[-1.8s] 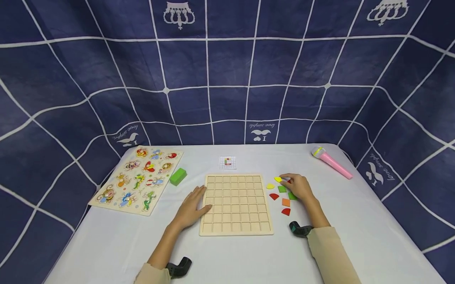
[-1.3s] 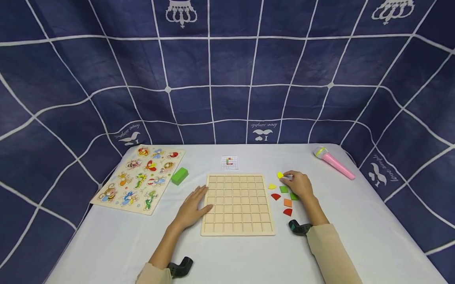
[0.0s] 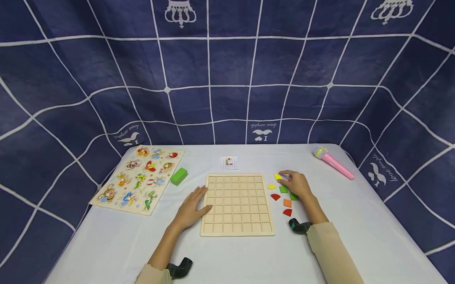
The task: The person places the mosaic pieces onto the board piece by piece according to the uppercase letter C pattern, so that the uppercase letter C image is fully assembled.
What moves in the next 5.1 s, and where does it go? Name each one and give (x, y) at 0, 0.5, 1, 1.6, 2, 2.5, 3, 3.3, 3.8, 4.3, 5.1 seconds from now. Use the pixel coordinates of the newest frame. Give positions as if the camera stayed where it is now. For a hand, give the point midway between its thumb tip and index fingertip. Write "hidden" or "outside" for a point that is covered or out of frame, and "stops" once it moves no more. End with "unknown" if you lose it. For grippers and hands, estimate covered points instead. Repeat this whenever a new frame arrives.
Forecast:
yellow quarter-circle tile: (278, 177) (277, 175) (254, 172) (243, 183) stops
right hand: (278, 179) (276, 178) (252, 174) (240, 186) (240, 186) (241, 187) (241, 187) (240, 186) (253, 182) (293, 185) (292, 184)

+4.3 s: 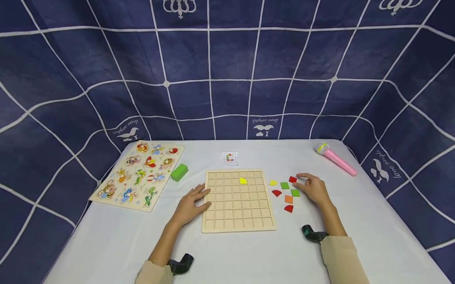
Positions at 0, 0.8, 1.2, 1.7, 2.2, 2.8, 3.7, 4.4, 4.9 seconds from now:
red square tile: (293, 179) (292, 179) (264, 169) (236, 178) stops
yellow quarter-circle tile: (273, 183) (273, 183) (273, 183) (273, 183) (273, 183) (273, 183) (273, 178) (276, 174) (275, 174)
right hand: (295, 181) (294, 180) (265, 172) (236, 179) (234, 182) (263, 179) (269, 179) (275, 176) (273, 176)

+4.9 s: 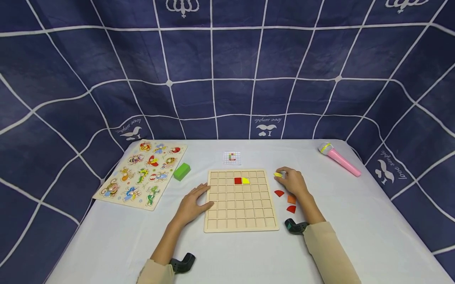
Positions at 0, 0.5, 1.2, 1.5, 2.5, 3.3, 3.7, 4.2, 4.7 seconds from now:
yellow quarter-circle tile: (278, 174) (280, 174) (252, 171) (239, 172) (230, 181) stops
right hand: (276, 176) (281, 177) (252, 172) (238, 173) (228, 182) (243, 179) (276, 180) (290, 187) (289, 186)

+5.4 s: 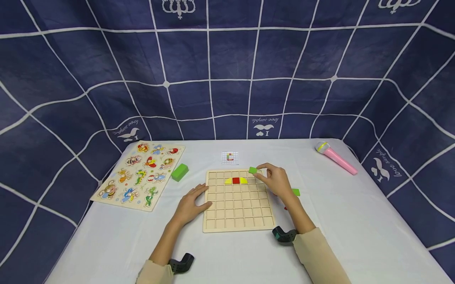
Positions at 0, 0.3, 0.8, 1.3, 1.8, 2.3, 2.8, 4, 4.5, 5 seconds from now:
green square tile: (253, 170) (236, 176) (228, 185) stops
green square tile: (296, 192) (296, 192) (296, 192) (296, 192) (296, 192) (296, 192) (295, 192) (287, 186) (255, 183) (231, 191)
right hand: (253, 173) (236, 178) (228, 187) (228, 189) (240, 186) (274, 184) (296, 191) (288, 189) (255, 186) (228, 193)

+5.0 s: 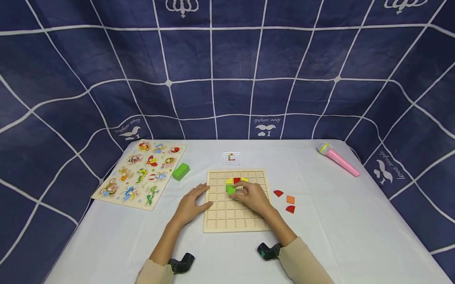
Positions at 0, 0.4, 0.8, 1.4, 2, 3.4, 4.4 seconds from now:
red quarter-circle tile: (279, 193) (279, 193) (279, 193) (279, 193) hidden (279, 188) (271, 186)
right hand: (229, 194) (228, 198) (227, 198) (229, 198) (257, 192) (278, 191) (272, 189)

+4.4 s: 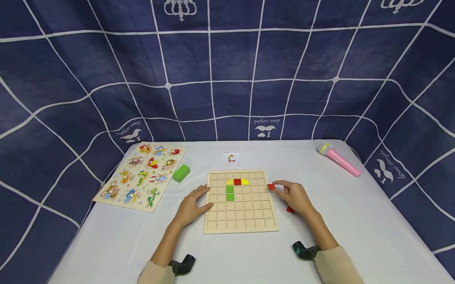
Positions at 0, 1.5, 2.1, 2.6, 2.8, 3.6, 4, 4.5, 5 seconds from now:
red quarter-circle tile: (271, 187) (231, 205) stops
orange square tile: (291, 200) (291, 200) (291, 200) (291, 200) (291, 200) (287, 195) (262, 197) (240, 204) (239, 205)
right hand: (272, 189) (229, 208) (250, 201) (293, 199) (295, 202) (290, 198) (264, 200) (241, 207) (240, 207)

